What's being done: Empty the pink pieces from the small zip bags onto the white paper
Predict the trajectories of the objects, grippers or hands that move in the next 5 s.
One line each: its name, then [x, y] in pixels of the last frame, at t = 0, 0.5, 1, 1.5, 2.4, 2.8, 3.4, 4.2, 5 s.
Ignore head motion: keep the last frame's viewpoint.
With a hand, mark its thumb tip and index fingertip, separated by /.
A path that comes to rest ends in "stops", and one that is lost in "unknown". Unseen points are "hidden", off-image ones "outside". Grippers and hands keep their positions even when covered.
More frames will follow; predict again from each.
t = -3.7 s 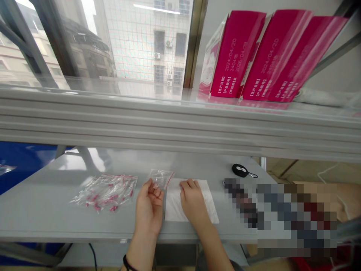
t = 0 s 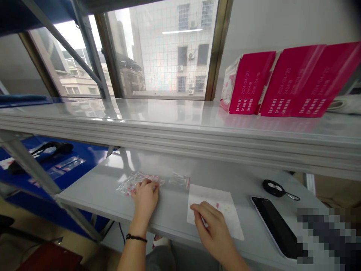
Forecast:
small clear zip bag: [151, 181] [178, 194] [198, 195] [207, 200] [203, 209] [192, 196] [183, 192] [183, 191] [195, 202]
left hand: [156, 186]/[159, 185] [173, 190]/[174, 195] [190, 193]/[191, 189] [207, 203]/[212, 205] [207, 205]/[205, 213] [186, 192]/[185, 196] [179, 187]/[177, 188] [183, 189]/[180, 189] [198, 197]/[197, 206]
right hand: [196, 214]/[189, 212] [197, 205]/[193, 192] [206, 200]/[205, 208] [204, 206]/[208, 218] [205, 210]/[209, 220] [301, 233]/[290, 228] [303, 250]/[285, 234] [305, 232]/[291, 212] [291, 229]/[287, 212]

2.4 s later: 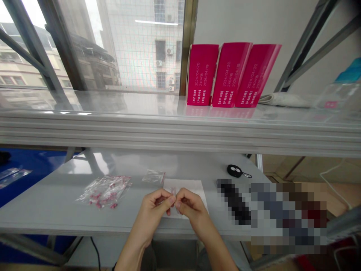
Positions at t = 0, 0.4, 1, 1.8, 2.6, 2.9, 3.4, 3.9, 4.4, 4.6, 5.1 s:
small clear zip bag: [171, 201] [162, 190] [153, 188] [153, 187] [165, 196] [163, 193] [155, 194] [153, 195] [149, 195] [147, 195] [146, 194]
black smartphone with light edge: [235, 201] [235, 201] [235, 201] [235, 201] [235, 201] [235, 201] [235, 201] [235, 201] [234, 201] [233, 200] [220, 179]
left hand: [175, 196]/[174, 204] [155, 188]/[156, 191] [148, 184]/[147, 185] [153, 185]/[150, 186] [167, 190]/[168, 199] [162, 186]/[163, 191] [156, 185]/[150, 200] [155, 185]/[148, 200] [151, 183]/[145, 199] [149, 184]/[143, 199] [147, 183]/[142, 198]
right hand: [173, 201]/[177, 210] [249, 204]/[243, 201] [251, 216]/[241, 206] [253, 201]/[244, 188] [244, 202]/[242, 189] [247, 212]/[242, 194] [247, 205]/[243, 192] [242, 206]/[233, 192] [239, 202]/[236, 185] [230, 201]/[235, 184] [218, 181]/[223, 169]

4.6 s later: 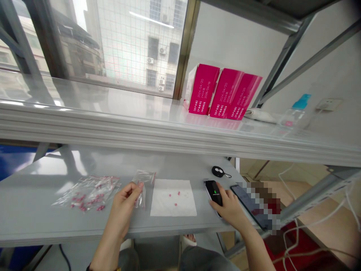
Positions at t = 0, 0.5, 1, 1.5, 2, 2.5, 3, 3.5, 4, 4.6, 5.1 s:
small clear zip bag: [140, 195] [138, 194] [149, 191] [160, 198] [162, 198] [164, 199] stops
black smartphone with light edge: [216, 197] [206, 179] [199, 167] [202, 168] stops
left hand: [142, 184]/[135, 199] [140, 183]/[134, 199] [150, 185]/[151, 192] [161, 190]/[159, 197] [162, 192]/[164, 198] [164, 193]/[167, 196] [166, 194]/[169, 199] [165, 194]/[168, 201] [165, 197]/[168, 201] [161, 197]/[165, 202] [159, 198]/[163, 203]
right hand: [213, 198]/[217, 183] [204, 181]/[208, 170] [190, 171]/[190, 166] [163, 202]/[159, 194] [165, 199]/[158, 198] [165, 197]/[163, 203] [165, 200]/[164, 206] [168, 195]/[168, 203] [167, 198]/[165, 206] stops

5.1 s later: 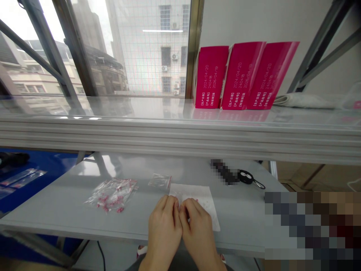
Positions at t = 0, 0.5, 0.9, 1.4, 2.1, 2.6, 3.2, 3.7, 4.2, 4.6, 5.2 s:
small clear zip bag: [180, 206] [180, 206] [178, 206] [186, 200] [167, 206] [164, 209] [182, 207] [182, 204] [181, 211] [166, 210] [146, 208]
bunch of tiny pink pieces: hidden hidden hidden [194, 209] [167, 202] [174, 206] [185, 211] [187, 219] [188, 226] [204, 211] hidden
left hand: [174, 205]/[179, 211] [174, 204]/[178, 210] [178, 205]/[180, 215] [184, 200]/[189, 209] [158, 194]/[162, 190] [158, 192]/[163, 189] [195, 202]/[183, 187] [193, 205]/[178, 187] [185, 199]/[177, 188] [159, 192]/[160, 182] [135, 191]/[141, 186]
right hand: [183, 206]/[182, 218] [185, 205]/[184, 213] [185, 212]/[176, 213] [193, 198]/[188, 193] [172, 217]/[166, 215] [180, 203]/[172, 198] [190, 200]/[184, 197] [188, 204]/[184, 198] [188, 204]/[184, 198] [208, 193]/[202, 189] [188, 184]/[190, 194]

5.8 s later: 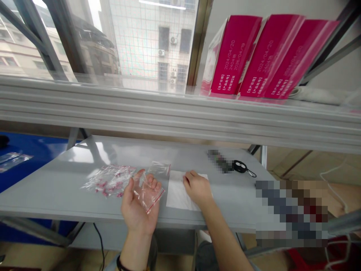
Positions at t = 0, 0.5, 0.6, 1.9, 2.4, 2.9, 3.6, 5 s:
small clear zip bag: [149, 195] [150, 191] [150, 189] [160, 168] stops
small clear zip bag: hidden hidden hidden hidden [125, 174] [120, 157] [190, 201] [193, 191]
left hand: [133, 178]/[143, 172] [141, 180]/[147, 175] [141, 179]/[147, 174] [130, 179]/[125, 170] [122, 181]/[124, 175] [120, 157]/[120, 155] [191, 188]/[193, 195] [195, 190]/[193, 200]
right hand: [186, 177]/[186, 181] [188, 175]/[188, 179] [188, 174]/[188, 177] [216, 177]/[211, 179] [218, 176]/[213, 179] [217, 174]/[214, 179] [195, 198]/[197, 204] [192, 196]/[194, 206]

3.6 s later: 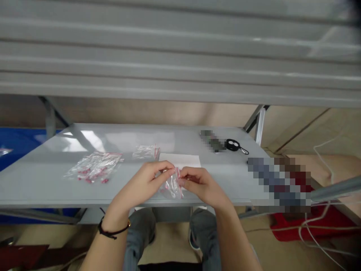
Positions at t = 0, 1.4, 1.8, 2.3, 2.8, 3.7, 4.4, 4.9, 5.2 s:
small clear zip bag: [173, 184] [176, 173] [175, 182] [177, 183] [176, 183] [174, 179] [177, 176] [179, 177] [178, 173]
left hand: [174, 170]/[177, 177] [178, 172]/[176, 182] [176, 172]/[175, 181] [177, 173]/[176, 183] [176, 171]/[173, 183] [176, 170]/[175, 179] [176, 175]/[176, 182] [178, 174]/[178, 186] [173, 171]/[172, 180]
right hand: [178, 180]/[180, 185] [174, 179]/[178, 188] [175, 178]/[176, 187] [178, 176]/[182, 186] [178, 170]/[180, 184] [175, 174]/[177, 182] [178, 174]/[181, 180] stops

